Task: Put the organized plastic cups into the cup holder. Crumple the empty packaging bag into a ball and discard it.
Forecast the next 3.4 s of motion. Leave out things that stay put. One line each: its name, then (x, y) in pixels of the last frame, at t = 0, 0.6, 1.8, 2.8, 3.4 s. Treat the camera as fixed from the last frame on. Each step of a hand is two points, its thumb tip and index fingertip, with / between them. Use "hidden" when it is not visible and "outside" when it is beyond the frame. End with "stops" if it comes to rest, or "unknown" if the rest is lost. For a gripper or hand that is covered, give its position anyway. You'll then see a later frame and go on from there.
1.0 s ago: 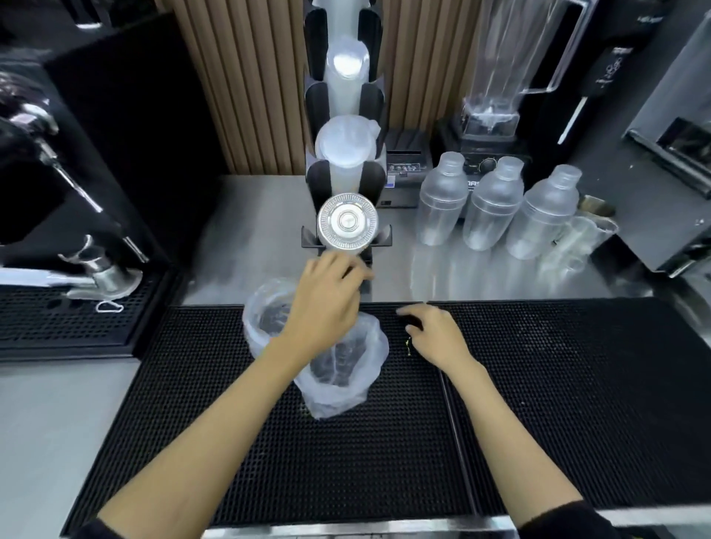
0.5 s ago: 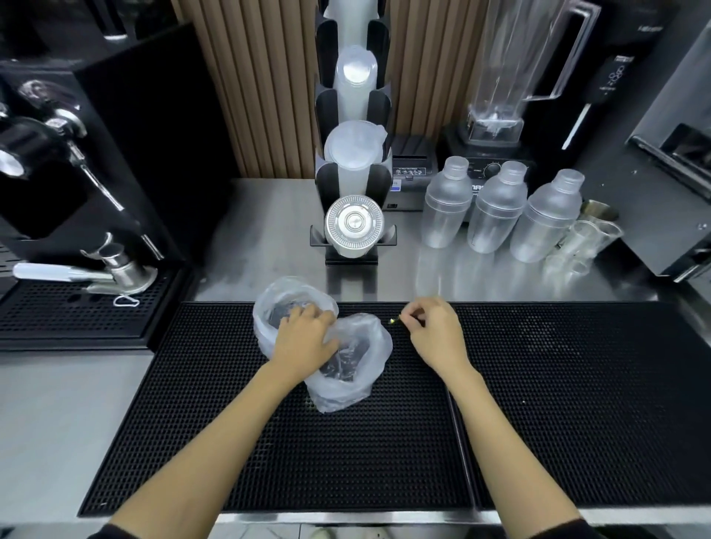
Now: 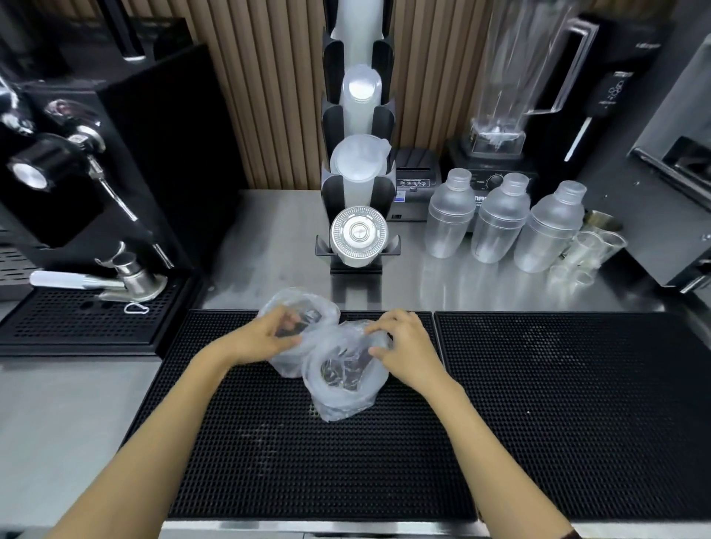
translucent plastic packaging bag: (328, 353) (354, 356) (351, 360) (533, 312) outside
left hand: (307, 340)/(303, 324) (343, 352)/(350, 330) (352, 365)/(355, 328) (491, 321)/(507, 288) (708, 466)/outside
right hand: (368, 347)/(364, 327) (371, 334)/(379, 328) (363, 355)/(352, 346) (523, 322)/(550, 278) outside

